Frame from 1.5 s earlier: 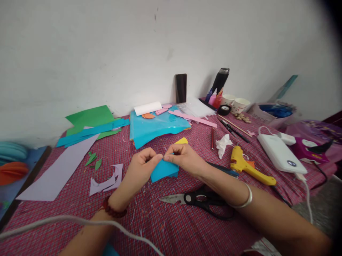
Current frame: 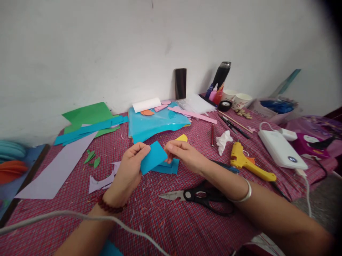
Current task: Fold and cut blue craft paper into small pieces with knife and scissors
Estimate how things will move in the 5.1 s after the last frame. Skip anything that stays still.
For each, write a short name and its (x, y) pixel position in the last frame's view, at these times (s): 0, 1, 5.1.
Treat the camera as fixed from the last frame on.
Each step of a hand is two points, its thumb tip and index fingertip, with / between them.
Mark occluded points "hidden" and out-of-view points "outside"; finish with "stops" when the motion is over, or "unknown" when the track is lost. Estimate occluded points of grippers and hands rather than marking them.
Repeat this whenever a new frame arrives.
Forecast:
folded blue paper piece: (153, 157) (154, 150) (149, 151)
left hand: (153, 147)/(148, 155) (158, 152)/(159, 155) unknown
right hand: (165, 146)/(167, 156) (165, 149)/(170, 151) (182, 164)/(174, 163)

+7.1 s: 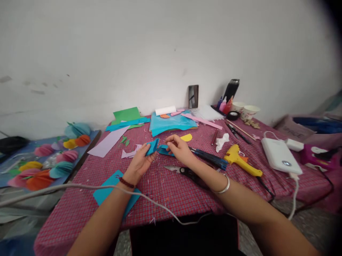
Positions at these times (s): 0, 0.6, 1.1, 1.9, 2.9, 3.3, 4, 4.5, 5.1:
folded blue paper piece: (153, 147) (153, 151) (155, 153) (152, 145) (157, 154) (155, 155) (154, 158) (163, 145) (161, 149)
left hand: (151, 144)/(152, 144) (151, 144)/(155, 144) (147, 142)/(157, 141) (149, 143)/(153, 141) (154, 146)/(160, 147) (152, 147)/(159, 146) (150, 146)/(165, 150) (150, 146)/(167, 146) (163, 154)/(164, 162)
right hand: (167, 144)/(165, 142) (163, 150)/(158, 145) (162, 159)/(157, 158) (164, 157)/(156, 153) (160, 159)/(160, 151) (161, 158)/(159, 145) (163, 151)/(162, 143) (170, 141)/(172, 142) (167, 146)/(168, 145)

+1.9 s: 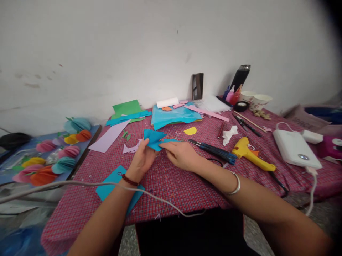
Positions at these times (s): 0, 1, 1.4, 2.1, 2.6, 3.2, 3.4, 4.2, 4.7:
folded blue paper piece: (154, 139) (159, 149) (157, 149) (156, 153) (166, 139) (164, 143) (158, 147) (161, 149) (166, 147)
left hand: (151, 138)/(155, 135) (156, 140)/(163, 141) (154, 141)/(162, 140) (152, 141)/(168, 144) (152, 140)/(170, 140) (166, 149)/(167, 157) (163, 146)/(166, 153) (170, 155)/(166, 154) (157, 143)/(155, 149)
right hand: (168, 152)/(158, 147) (163, 154)/(163, 145) (164, 152)/(162, 139) (166, 145)/(165, 136) (174, 134)/(176, 136) (170, 140)/(171, 139) (169, 150)/(161, 145) (165, 150)/(166, 148) (167, 142)/(168, 142)

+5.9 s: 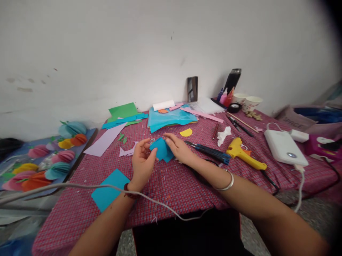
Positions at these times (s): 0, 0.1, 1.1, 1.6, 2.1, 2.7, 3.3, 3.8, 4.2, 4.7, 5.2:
left hand: (157, 148)/(150, 140) (157, 149)/(150, 140) (158, 150)/(154, 144) (159, 151)/(156, 147) (157, 149)/(157, 148) (159, 151)/(161, 151) (157, 148)/(156, 152) (160, 152)/(157, 156) (161, 149)/(160, 157) (158, 151)/(155, 160) (160, 148)/(155, 158)
right hand: (167, 140)/(162, 136) (167, 139)/(163, 135) (166, 145)/(165, 149) (165, 149)/(165, 152) (166, 150)/(166, 153) (166, 150)/(167, 154) (161, 150)/(165, 150) (162, 147)/(168, 150) (159, 150)/(166, 156) stops

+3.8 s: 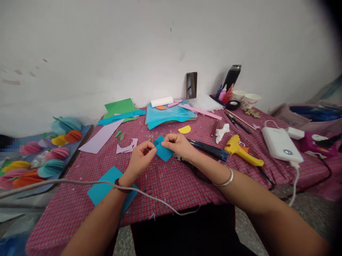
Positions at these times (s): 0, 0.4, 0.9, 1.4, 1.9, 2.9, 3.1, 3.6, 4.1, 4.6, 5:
folded blue paper piece: (163, 149) (162, 152) (161, 150) (163, 149) (164, 151) (148, 137) (156, 140) (159, 141) (160, 132) (160, 135) (160, 139)
stack of small blue paper pieces: hidden (169, 140) hidden hidden hidden (167, 142) (171, 146) (172, 147) (173, 148) (173, 148) hidden
left hand: (158, 149)/(155, 153) (159, 146)/(158, 154) (156, 148)/(153, 157) (158, 145)/(153, 155) (161, 134)/(153, 144) (143, 129)/(143, 134) (150, 132)/(152, 132) (150, 136)/(148, 140) (161, 136)/(160, 144) (158, 138)/(159, 142) (155, 140)/(155, 147)
right hand: (161, 144)/(166, 147) (157, 147)/(164, 153) (156, 150)/(163, 156) (158, 148)/(164, 154) (164, 144)/(171, 153) (168, 140)/(171, 142) (168, 139)/(171, 141) (167, 137)/(171, 141) (166, 135)/(170, 137) (165, 138)/(168, 139) (165, 143)/(163, 149)

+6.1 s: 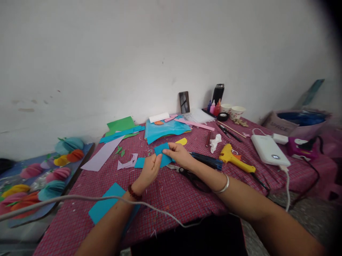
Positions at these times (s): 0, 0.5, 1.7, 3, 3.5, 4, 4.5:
folded blue paper piece: (163, 154) (167, 156) (165, 157) (163, 142) (160, 157) (139, 149) (138, 153)
small blue paper rectangle: (140, 163) (140, 163) (140, 163) (145, 155) (156, 159) hidden hidden
left hand: (161, 154)/(157, 165) (164, 154)/(160, 165) (166, 157)/(163, 168) (142, 157)/(144, 157) (154, 161)/(159, 157) (135, 148)/(136, 147) (139, 149)/(138, 148)
right hand: (162, 151)/(164, 154) (166, 141)/(175, 151) (167, 144)/(168, 150) (167, 145)/(169, 146) (166, 156)/(167, 158) (171, 148)/(168, 144) (171, 150)/(169, 149)

